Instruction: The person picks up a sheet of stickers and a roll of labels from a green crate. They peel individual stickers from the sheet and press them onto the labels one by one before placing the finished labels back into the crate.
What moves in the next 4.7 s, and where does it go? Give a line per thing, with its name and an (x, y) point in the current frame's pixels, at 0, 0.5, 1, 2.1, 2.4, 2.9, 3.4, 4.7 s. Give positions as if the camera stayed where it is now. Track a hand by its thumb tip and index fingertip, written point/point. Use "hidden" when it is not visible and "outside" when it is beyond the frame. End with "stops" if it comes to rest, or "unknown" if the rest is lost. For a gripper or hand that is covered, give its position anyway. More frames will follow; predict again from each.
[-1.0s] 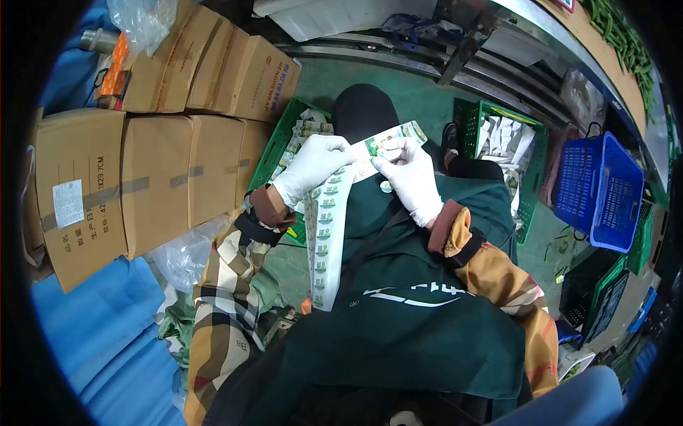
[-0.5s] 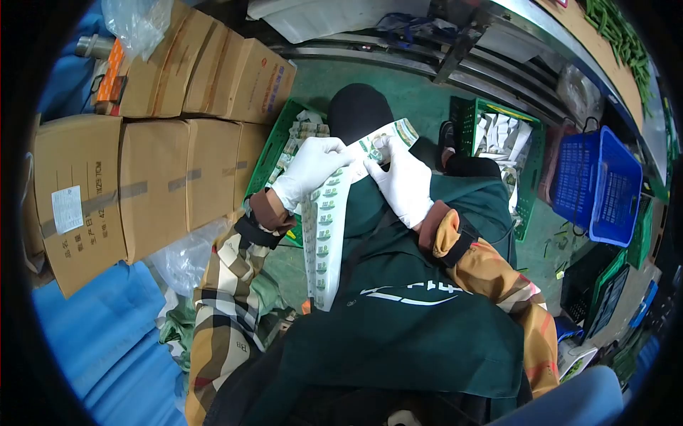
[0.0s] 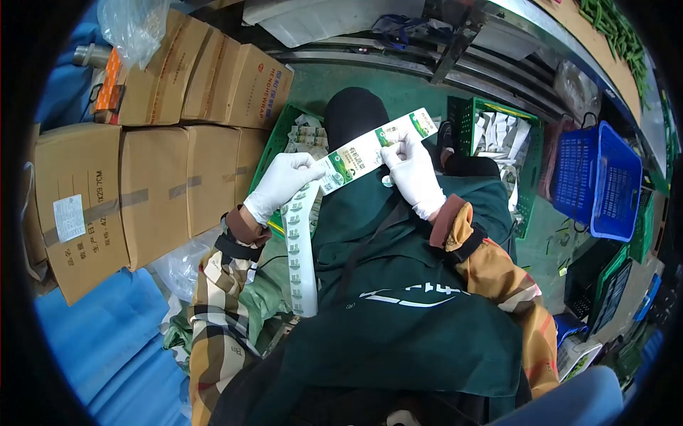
green and white label strip: (365, 152) (361, 153) (364, 153) (352, 164) (357, 165) (351, 166) (378, 152) (321, 81)
sheet of small green stickers: (300, 245) (303, 245) (303, 247) (302, 253) (287, 256) (287, 255) (297, 254) (360, 197)
left hand: (321, 172)/(320, 178) (319, 175)/(315, 182) (319, 179)/(315, 188) (314, 184)/(310, 192) (303, 191)/(300, 199) (300, 192)/(297, 201) (317, 183)/(318, 170) (302, 72)/(303, 79)
right hand: (385, 149)/(387, 141) (386, 151)/(384, 144) (373, 161)/(382, 147) (371, 152)/(389, 141) (413, 132)/(417, 128) (395, 155)/(402, 144) (378, 177)/(385, 162) (404, 172)/(406, 130)

